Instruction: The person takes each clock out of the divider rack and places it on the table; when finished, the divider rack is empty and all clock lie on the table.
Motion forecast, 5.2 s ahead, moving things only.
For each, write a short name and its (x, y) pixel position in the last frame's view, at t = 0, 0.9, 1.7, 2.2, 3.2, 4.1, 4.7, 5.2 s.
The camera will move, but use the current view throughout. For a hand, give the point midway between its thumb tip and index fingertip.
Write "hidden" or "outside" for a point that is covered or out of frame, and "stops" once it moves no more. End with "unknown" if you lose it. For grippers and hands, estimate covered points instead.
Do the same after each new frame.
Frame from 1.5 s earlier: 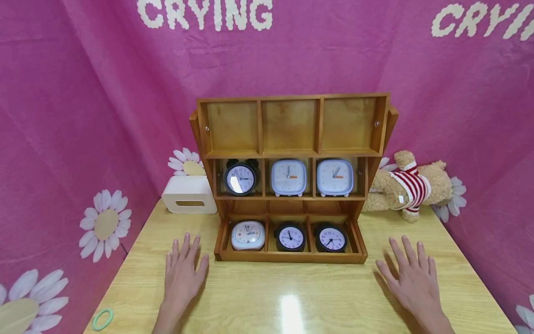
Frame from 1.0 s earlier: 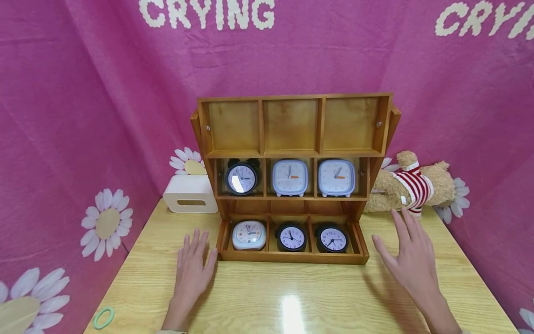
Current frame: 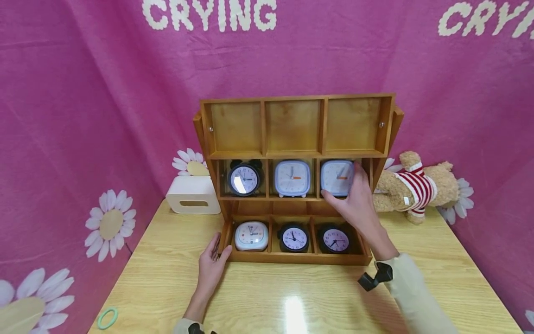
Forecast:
light blue square clock: (338, 177) (338, 177) (340, 177) (340, 176) (369, 185) (412, 213) (425, 232) (434, 240)
right hand: (338, 176) (338, 177) (338, 176) (341, 176) (369, 183) (411, 209) (424, 228) (434, 237)

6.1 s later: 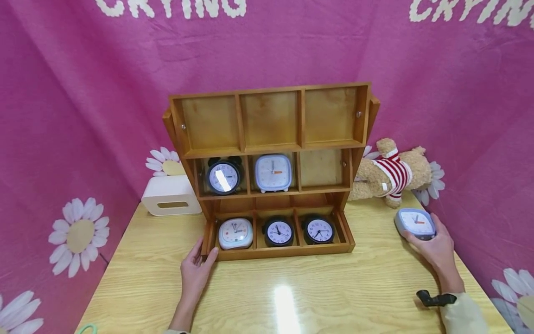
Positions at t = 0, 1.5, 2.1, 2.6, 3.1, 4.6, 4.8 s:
right hand: (416, 221) (397, 197) (336, 192) (294, 184) (280, 175) (273, 171) (273, 171)

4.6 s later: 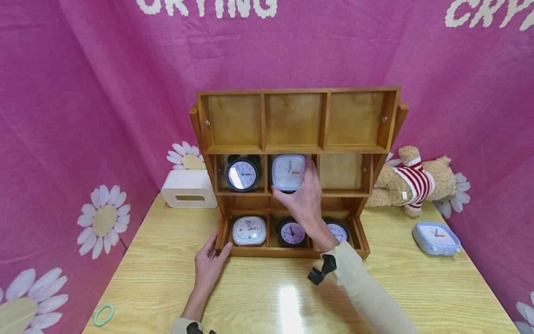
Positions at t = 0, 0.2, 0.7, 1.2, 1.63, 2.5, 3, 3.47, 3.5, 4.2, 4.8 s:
light blue square clock: (289, 173) (288, 172) (298, 179) (324, 191) (353, 207) (404, 225) (399, 230) (394, 233) stops
right hand: (291, 171) (291, 172) (300, 178) (325, 188) (354, 202) (400, 220) (398, 225) (392, 229) stops

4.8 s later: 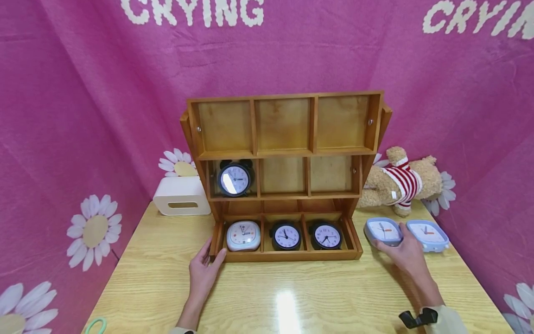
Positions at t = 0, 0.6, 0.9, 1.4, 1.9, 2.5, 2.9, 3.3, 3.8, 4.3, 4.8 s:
right hand: (386, 231) (386, 228) (390, 217) (378, 210) (355, 205) (309, 192) (279, 193) (256, 190) (242, 183) (240, 181) (238, 181)

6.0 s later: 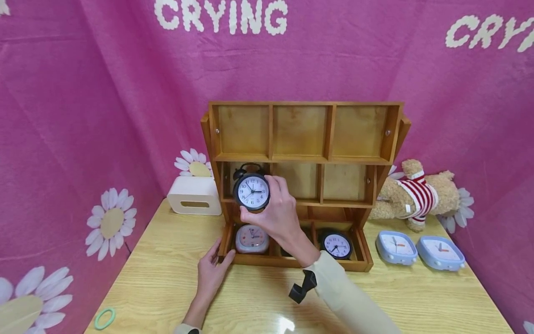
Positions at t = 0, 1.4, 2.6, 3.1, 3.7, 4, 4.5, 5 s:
black twin-bell alarm clock: (253, 191) (323, 235) (432, 284) (470, 302) stops
right hand: (257, 192) (324, 232) (430, 280) (466, 296) (469, 296) (468, 295) (458, 271) (382, 251)

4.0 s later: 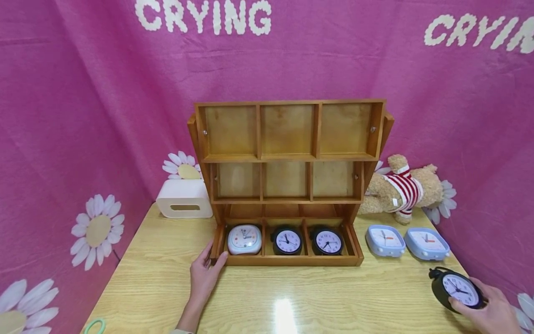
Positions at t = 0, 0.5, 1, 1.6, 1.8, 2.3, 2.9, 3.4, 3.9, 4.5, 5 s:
left hand: (225, 242) (225, 243) (225, 242) (224, 243) (225, 242) (224, 241) (249, 237) (254, 237) (254, 236) (255, 236) (251, 228)
right hand: (454, 283) (444, 260) (372, 245) (350, 241) stops

